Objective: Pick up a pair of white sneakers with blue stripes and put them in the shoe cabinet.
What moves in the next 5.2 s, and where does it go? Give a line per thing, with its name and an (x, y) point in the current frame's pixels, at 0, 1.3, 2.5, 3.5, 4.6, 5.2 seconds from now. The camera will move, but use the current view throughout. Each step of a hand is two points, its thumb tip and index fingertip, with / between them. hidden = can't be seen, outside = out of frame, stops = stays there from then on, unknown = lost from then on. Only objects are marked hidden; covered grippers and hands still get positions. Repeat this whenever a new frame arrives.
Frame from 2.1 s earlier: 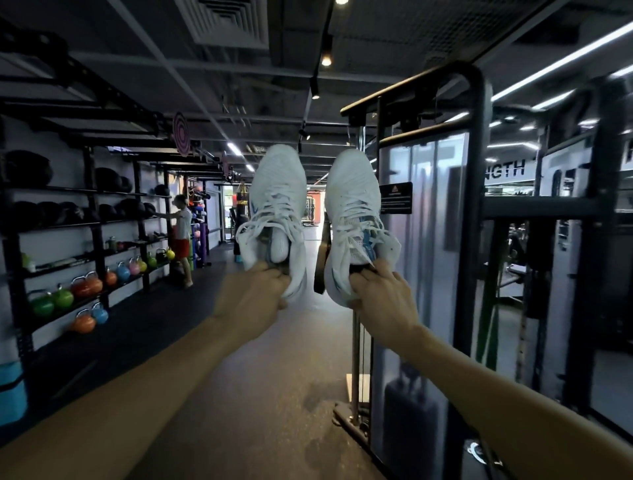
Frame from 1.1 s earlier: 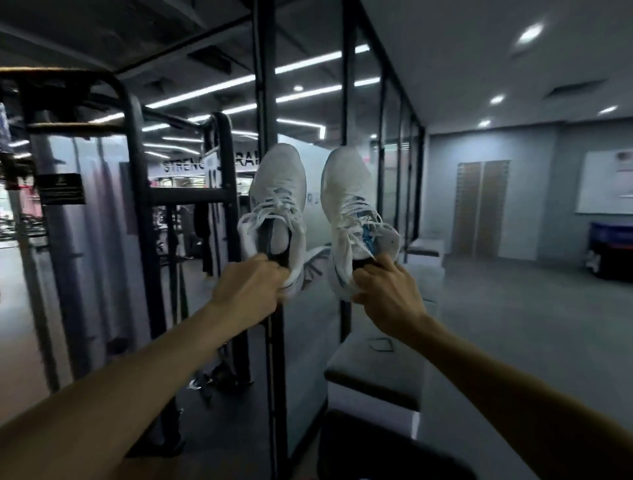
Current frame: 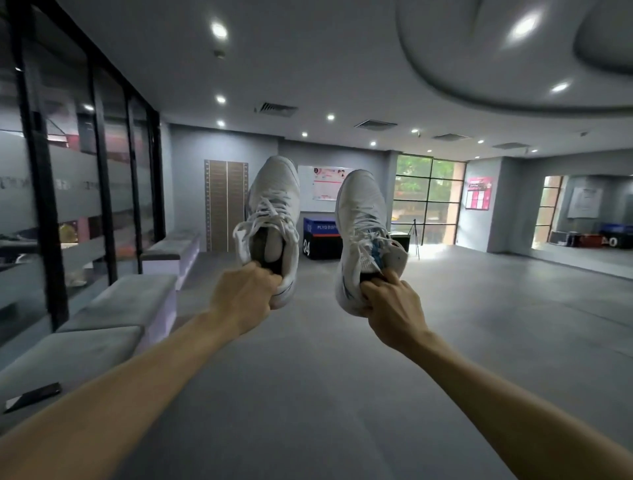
white sneaker with blue stripes: (272, 226) (324, 204) (252, 203) (209, 213) (160, 315) (181, 358)
white sneaker with blue stripes: (364, 238) (357, 208) (255, 206) (190, 213) (137, 317) (166, 364)
left hand: (267, 287)/(274, 286) (322, 225)/(323, 224) (245, 220)/(244, 219) (198, 235)/(197, 234) (154, 342)/(152, 341) (181, 379)/(179, 381)
right hand: (370, 306)/(367, 301) (358, 232)/(357, 230) (261, 223)/(263, 222) (200, 233)/(201, 230) (156, 336)/(158, 331) (184, 370)/(182, 370)

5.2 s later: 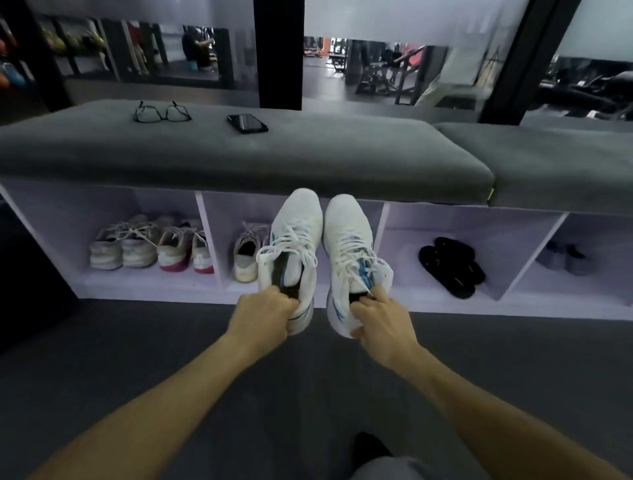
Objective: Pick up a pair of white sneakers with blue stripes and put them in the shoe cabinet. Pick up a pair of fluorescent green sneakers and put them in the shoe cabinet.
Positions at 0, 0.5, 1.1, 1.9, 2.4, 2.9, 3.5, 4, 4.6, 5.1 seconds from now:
white sneaker with blue stripes: (292, 255) (304, 240) (310, 240) (320, 243) (320, 243) (320, 243) (320, 243) (320, 243) hidden hidden
white sneaker with blue stripes: (352, 259) (342, 248) (338, 249) (339, 255) (339, 255) (339, 255) (339, 255) (339, 255) hidden hidden
left hand: (286, 316)/(286, 313) (300, 282)/(299, 279) (309, 270)/(310, 266) (322, 261)/(316, 238) (348, 176)/(338, 128) unknown
right hand: (355, 326)/(354, 317) (339, 283)/(339, 274) (336, 272)/(336, 263) (331, 267)/(339, 235) (372, 180)/(392, 131) unknown

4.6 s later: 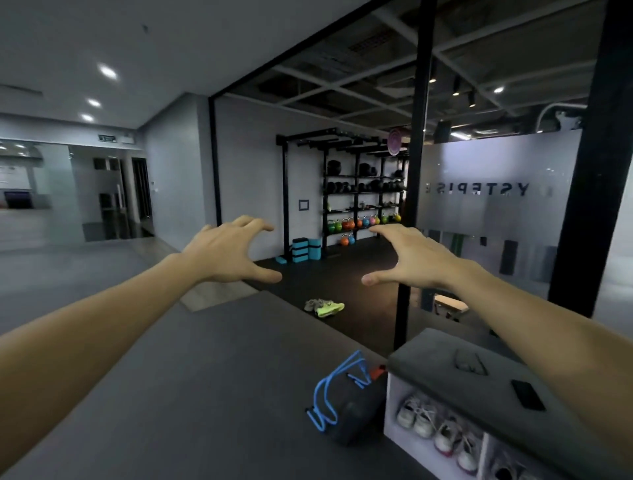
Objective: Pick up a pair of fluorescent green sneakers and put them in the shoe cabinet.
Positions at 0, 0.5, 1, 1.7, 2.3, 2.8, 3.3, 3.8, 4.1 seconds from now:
left hand: (283, 274)/(273, 226) (256, 256)/(254, 227) (258, 236)/(257, 219) (268, 226)/(268, 215) (278, 218)/(278, 210) (289, 216)/(291, 210) (306, 214)/(307, 209) (319, 219)/(322, 215) (327, 229)/(330, 226)
right hand: (358, 279)/(366, 225) (301, 260)/(311, 227) (285, 239)/(293, 219) (286, 226)/(295, 214) (293, 220)/(302, 212) (305, 218)/(313, 211) (319, 217)/(325, 211) (329, 221)/(336, 217) (335, 232)/(342, 229)

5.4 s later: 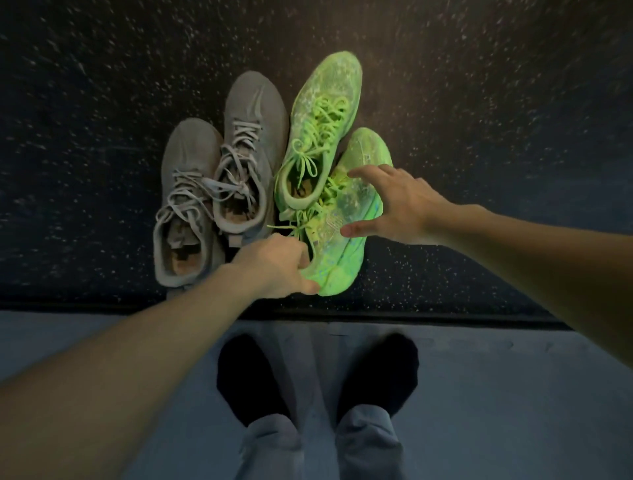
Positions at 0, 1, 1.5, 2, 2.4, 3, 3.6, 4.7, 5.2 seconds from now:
fluorescent green sneaker: (318, 134) (318, 134) (319, 132) (318, 137) outside hidden hidden hidden hidden
fluorescent green sneaker: (345, 213) (386, 165) (384, 172) (384, 171) outside hidden hidden hidden hidden
left hand: (322, 287)/(303, 265) (398, 212)/(390, 213) (303, 223)/(301, 193) (302, 208)/(297, 204) outside unknown
right hand: (340, 229)/(348, 169) (400, 186)/(397, 184) (347, 249)/(361, 219) (378, 241)/(381, 238) (539, 64)/(568, 48) unknown

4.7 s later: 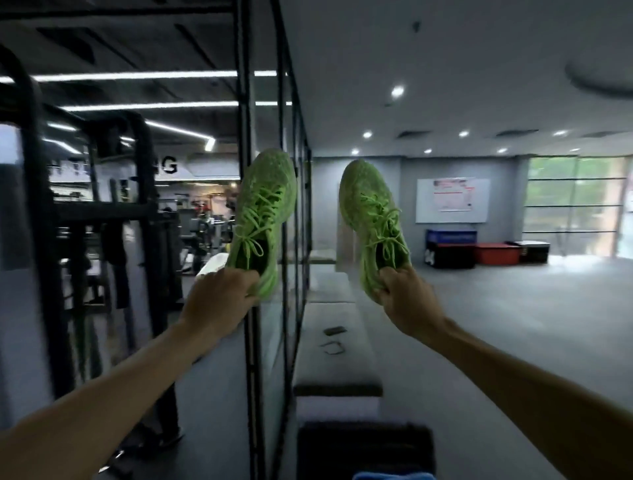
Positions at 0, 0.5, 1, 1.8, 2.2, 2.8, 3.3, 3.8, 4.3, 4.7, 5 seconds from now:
fluorescent green sneaker: (263, 222) (508, 233) (516, 217) (501, 215) (489, 212) (475, 210) (457, 211) (442, 212) (423, 212) (399, 210) (384, 212)
fluorescent green sneaker: (375, 228) (610, 230) (588, 222) (549, 220) (524, 214) (499, 211) (478, 212) (462, 212) (438, 213) (414, 210) (395, 211)
left hand: (262, 294)/(250, 294) (495, 288)/(490, 287) (513, 253)/(508, 251) (498, 238)/(496, 235) (486, 232)/(485, 229) (473, 225)/(472, 223) (456, 223)/(455, 221) (441, 222)/(440, 221) (422, 221)/(422, 220) (401, 219)/(401, 218) (388, 220)/(388, 219)
right hand: (383, 288)/(387, 292) (616, 283)/(627, 284) (597, 255)/(600, 256) (551, 238)/(553, 239) (524, 229)/(526, 230) (500, 223)/(502, 224) (479, 222)/(481, 222) (462, 221)/(464, 220) (438, 220)/(440, 220) (413, 217)/(415, 217) (396, 219)/(398, 218)

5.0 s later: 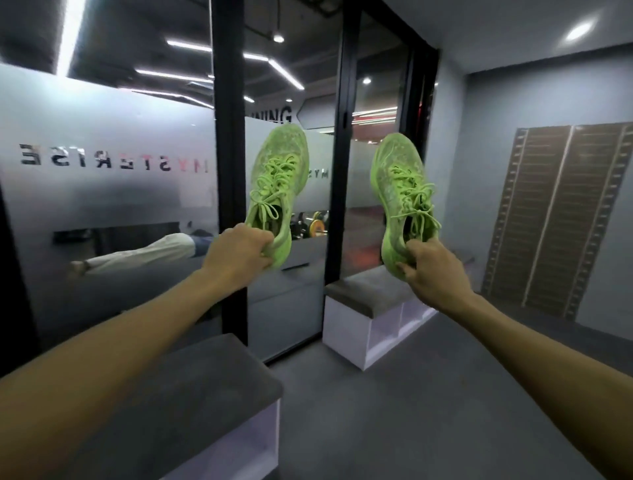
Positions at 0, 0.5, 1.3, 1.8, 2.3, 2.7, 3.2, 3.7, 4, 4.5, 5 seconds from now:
fluorescent green sneaker: (276, 194) (224, 207) (195, 272) (192, 355) outside outside outside outside outside outside outside
fluorescent green sneaker: (405, 203) (303, 199) (254, 252) (234, 327) (254, 428) outside (221, 465) (200, 463) (198, 466) stops
left hand: (273, 260)/(260, 256) (235, 258)/(228, 257) (206, 317)/(203, 318) (201, 394)/(194, 397) outside outside outside outside outside outside outside/(206, 472)
right hand: (399, 262)/(413, 263) (312, 242)/(321, 240) (262, 289)/(269, 287) (243, 363)/(249, 362) (268, 472)/(272, 469) outside outside outside/(204, 477) outside/(200, 473) outside/(206, 463) (236, 479)/(237, 444)

